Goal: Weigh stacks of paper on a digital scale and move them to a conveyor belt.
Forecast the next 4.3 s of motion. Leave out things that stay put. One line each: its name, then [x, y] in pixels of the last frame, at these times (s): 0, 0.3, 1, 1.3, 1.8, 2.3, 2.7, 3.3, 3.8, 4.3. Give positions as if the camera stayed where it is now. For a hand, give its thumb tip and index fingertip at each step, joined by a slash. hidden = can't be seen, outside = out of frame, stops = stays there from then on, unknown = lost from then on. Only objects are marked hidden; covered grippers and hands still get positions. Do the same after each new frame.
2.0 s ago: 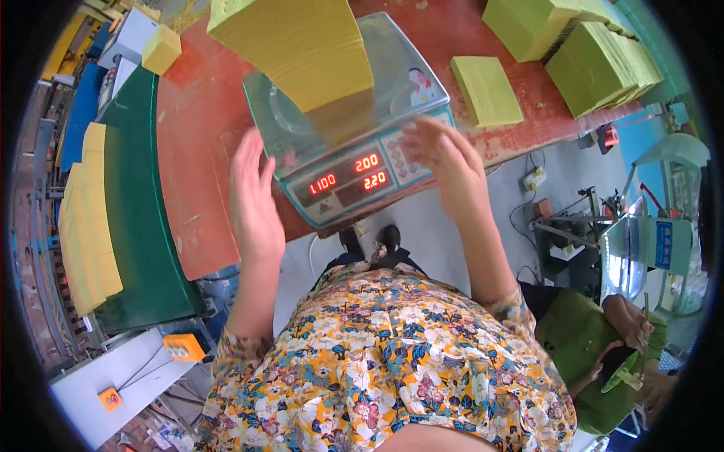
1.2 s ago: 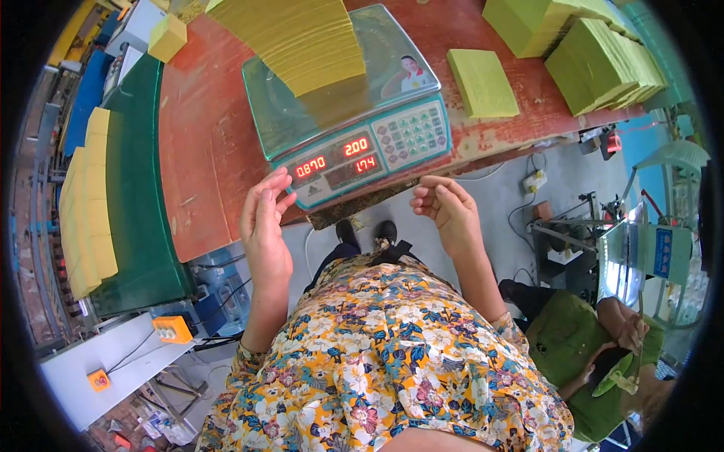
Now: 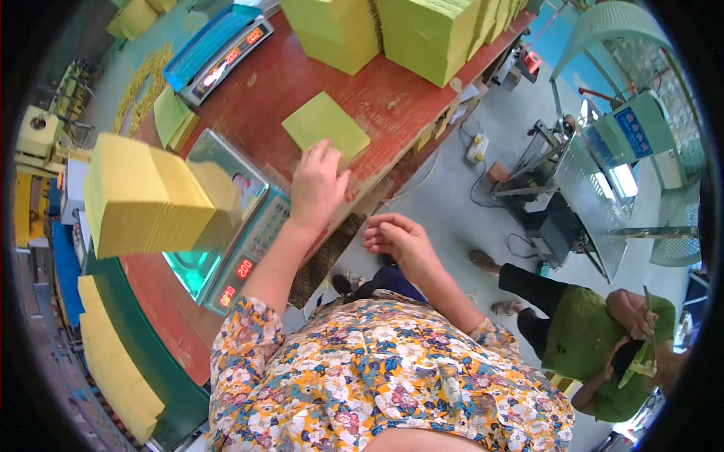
thin bunch of yellow paper sheets: hidden [330, 126] [343, 132] [349, 164] [253, 277] [69, 204] [105, 174] [109, 177] [98, 187] [98, 187]
left hand: [343, 175]/[337, 160] [336, 168]/[328, 155] [332, 178]/[332, 174] [351, 214]/[343, 194] [234, 301]/[223, 270] [56, 209]/[67, 206] [89, 189]/[99, 201] [96, 189]/[104, 203] [93, 225]/[106, 234] [150, 321]/[162, 328]
right hand: [383, 224]/[369, 222] [426, 204]/[414, 202] [397, 179]/[381, 183] [376, 185]/[371, 174] [281, 262]/[270, 246] [75, 161]/[82, 147] [115, 129]/[123, 111] [114, 137]/[119, 117] [116, 134]/[125, 126] [186, 167]/[183, 166]

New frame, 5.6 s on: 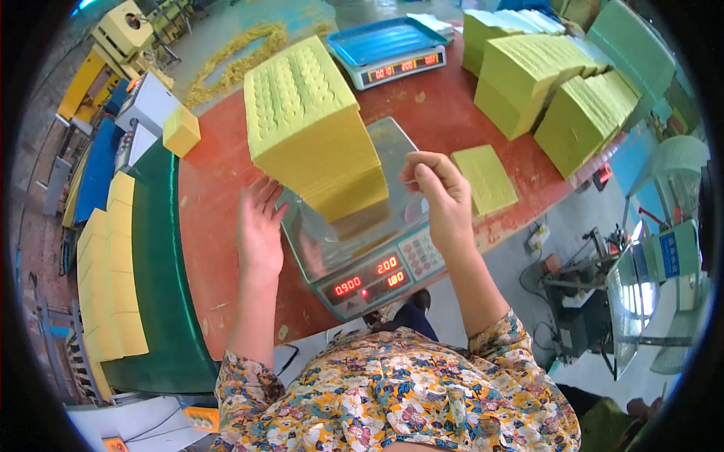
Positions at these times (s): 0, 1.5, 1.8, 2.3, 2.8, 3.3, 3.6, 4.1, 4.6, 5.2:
tall stack of yellow paper: [315, 133] [377, 166] [352, 167] [434, 115] [453, 94] [473, 94] [482, 93] [492, 95] [459, 174] [459, 174]
thin pile of yellow paper: [486, 180] [486, 180] [486, 180] [486, 180] [486, 180] [486, 180] [472, 179] [452, 200] [463, 222] [463, 244]
left hand: [242, 192]/[263, 179] [305, 100]/[325, 101] [280, 119]/[305, 116] [365, 75]/[374, 77] [425, 56]/[427, 71] [455, 59]/[453, 71] [466, 60]/[460, 74] [479, 63]/[463, 79] [523, 129]/[507, 85] [245, 377]/[245, 369]
right hand: [421, 167]/[409, 160] [441, 216]/[437, 203] [428, 210]/[419, 198] [497, 137]/[476, 140] [489, 121]/[476, 121] [505, 160]/[495, 154] [481, 191]/[482, 171] [466, 211]/[466, 194] [480, 210]/[478, 196] [369, 276]/[350, 271]

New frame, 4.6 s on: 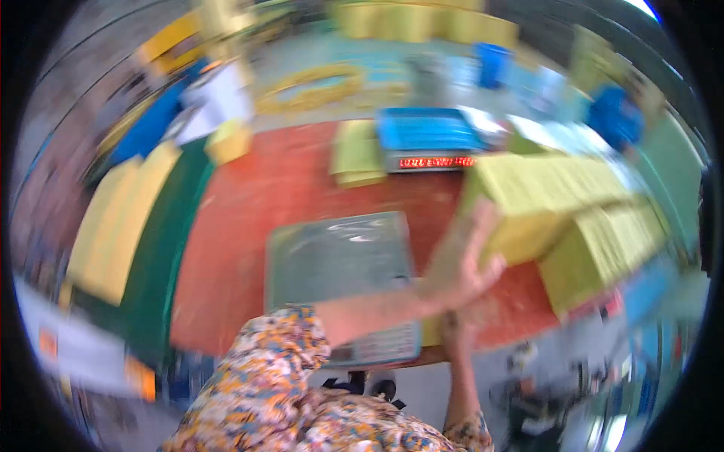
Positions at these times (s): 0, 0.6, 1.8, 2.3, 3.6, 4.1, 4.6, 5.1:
thin pile of yellow paper: [430, 322] [404, 349] stops
left hand: [494, 254]/[490, 206] [186, 374]/[189, 368] [155, 396]/[146, 383] [161, 400]/[150, 385] [160, 392]/[155, 379] [156, 392]/[154, 384] [158, 395]/[153, 385] [162, 398]/[157, 390]
right hand: [448, 316]/[450, 303] [298, 343]/[284, 333] [211, 436]/[207, 429] [158, 406]/[146, 390] [152, 391]/[157, 389] [153, 393]/[158, 391] [157, 394]/[160, 388] [162, 396]/[160, 386]

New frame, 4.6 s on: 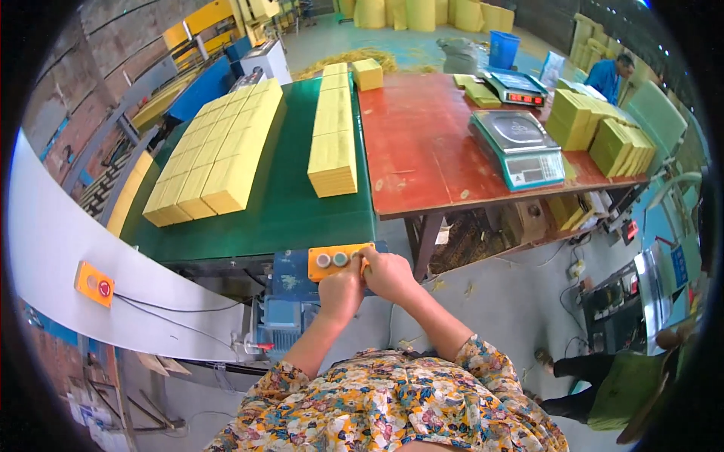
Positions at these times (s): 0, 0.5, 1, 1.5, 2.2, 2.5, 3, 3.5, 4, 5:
medium block of yellow paper: [368, 75] [368, 75] [368, 75] [368, 75] [368, 75] [368, 75] [368, 75] [390, 71] [433, 100] [471, 175]
left hand: [359, 273]/[359, 255] [365, 276]/[362, 264] [362, 279]/[360, 263] [350, 283]/[344, 263] [339, 286]/[331, 270] [383, 190]/[374, 174] [395, 72]/[391, 73] [391, 65]/[386, 66] [443, 104]/[440, 99] [459, 171]/[452, 154]
right hand: [366, 265]/[367, 259] [374, 267]/[369, 254] [369, 268]/[365, 257] [357, 279]/[351, 263] [397, 278]/[382, 261] [447, 212]/[441, 199] [467, 199]/[463, 187] [466, 214]/[463, 211] [464, 202]/[461, 189] [477, 223]/[466, 221]

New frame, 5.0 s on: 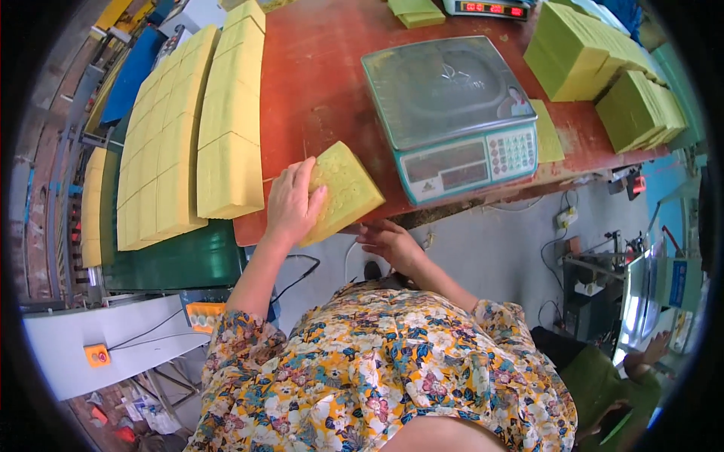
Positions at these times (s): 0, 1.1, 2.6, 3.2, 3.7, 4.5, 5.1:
thin pile of yellow paper: [546, 131] [546, 131] [575, 141] [581, 140] [503, 171] [296, 169] [302, 169]
medium block of yellow paper: [334, 194] [316, 177] stops
left hand: [320, 186]/[308, 157] [291, 178]/[275, 152] [565, 143]/[564, 120] [565, 138]/[566, 126] [483, 179]/[480, 161] [268, 161]/[270, 160] [274, 160]/[273, 160]
right hand: [373, 234]/[364, 224] [352, 226]/[345, 222] [579, 159]/[581, 144] [580, 163]/[581, 146] [534, 202]/[519, 182] [308, 189]/[320, 173] [323, 187]/[346, 157]

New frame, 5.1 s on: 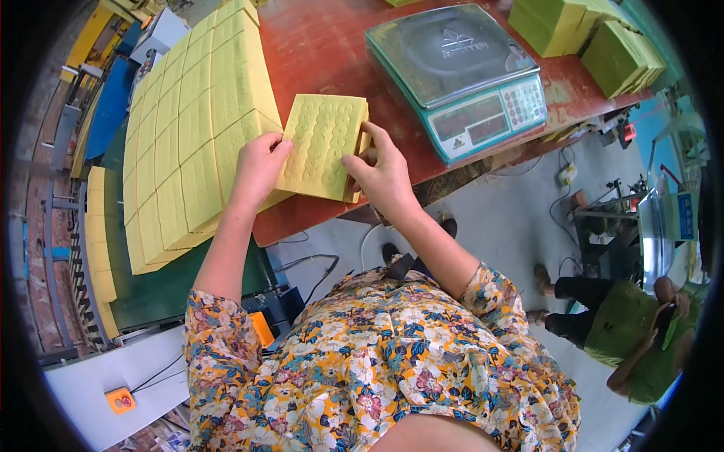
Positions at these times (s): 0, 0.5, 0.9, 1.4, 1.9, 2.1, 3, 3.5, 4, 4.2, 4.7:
thin pile of yellow paper: [322, 147] [328, 146] [328, 147] [332, 131] [334, 116] [334, 116] hidden hidden hidden hidden hidden
medium block of yellow paper: [345, 158] [345, 158] [333, 152] [336, 138] [334, 130] stops
short uneven stack of yellow paper: outside outside outside outside outside outside outside outside outside outside [559, 28]
left hand: [289, 143]/[286, 146] [293, 145]/[293, 147] [299, 150]/[308, 142] [304, 142]/[313, 139] [298, 91]/[274, 72] [357, 0]/outside [369, 4]/[364, 10] outside/[369, 4] outside outside [538, 32]/[531, 13]
right hand: [349, 160]/[366, 128] [352, 162]/[368, 132] [369, 181]/[375, 159] [383, 149]/[381, 137] [488, 61]/[481, 37] [490, 7]/outside [411, 7]/[404, 9] [413, 7]/[405, 9] outside/[409, 6] outside [564, 47]/[565, 27]

